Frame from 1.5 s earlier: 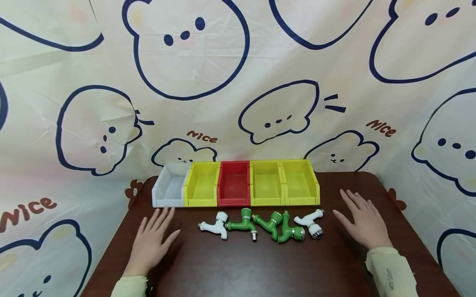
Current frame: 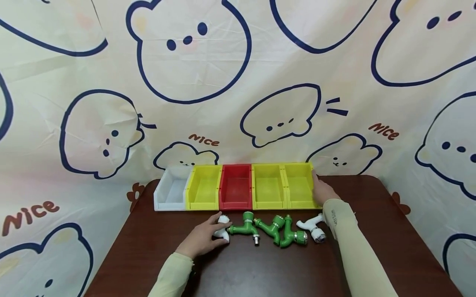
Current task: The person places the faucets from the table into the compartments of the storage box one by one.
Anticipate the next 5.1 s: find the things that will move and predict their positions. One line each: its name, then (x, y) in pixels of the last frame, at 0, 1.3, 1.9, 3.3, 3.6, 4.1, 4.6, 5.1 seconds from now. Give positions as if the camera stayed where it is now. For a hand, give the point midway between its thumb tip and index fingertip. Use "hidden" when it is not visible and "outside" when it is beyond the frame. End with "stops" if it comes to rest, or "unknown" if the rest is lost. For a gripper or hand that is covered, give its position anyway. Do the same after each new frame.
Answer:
white plastic faucet: (222, 229) (215, 217) (196, 191) (175, 180) (174, 182) (173, 183) (174, 185) (175, 188)
left hand: (225, 233) (218, 220) (199, 194) (178, 177) (175, 179) (173, 180) (174, 184) (175, 188)

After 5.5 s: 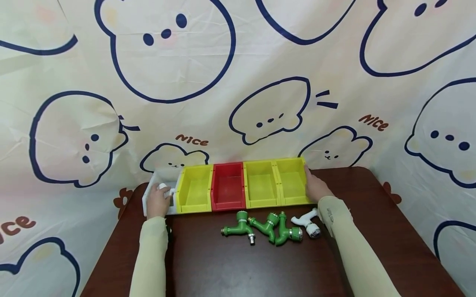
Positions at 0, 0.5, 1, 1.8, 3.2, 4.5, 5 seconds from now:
left hand: (165, 192) (166, 192) (167, 192) (167, 192) (173, 179) (241, 230) (240, 231)

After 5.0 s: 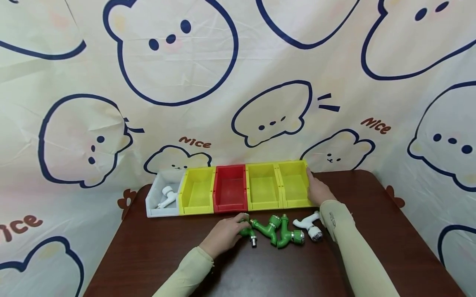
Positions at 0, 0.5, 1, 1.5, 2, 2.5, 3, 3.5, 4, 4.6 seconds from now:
green faucet with metal nozzle: (245, 230) (246, 231) (245, 227) (235, 202) (212, 181) (207, 179) (200, 179) (197, 180) stops
left hand: (242, 233) (242, 233) (242, 228) (233, 208) (215, 188) (208, 182) (200, 179) (197, 182) (195, 182) (194, 185)

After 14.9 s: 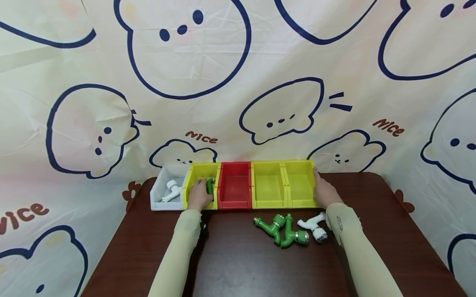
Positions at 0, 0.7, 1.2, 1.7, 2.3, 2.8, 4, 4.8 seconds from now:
green plastic faucet: (272, 228) (272, 228) (272, 228) (272, 228) (272, 228) (272, 228) (273, 228) (270, 215)
left hand: (205, 186) (207, 188) (207, 188) (207, 187) (224, 176) (266, 219) (271, 234) (269, 223)

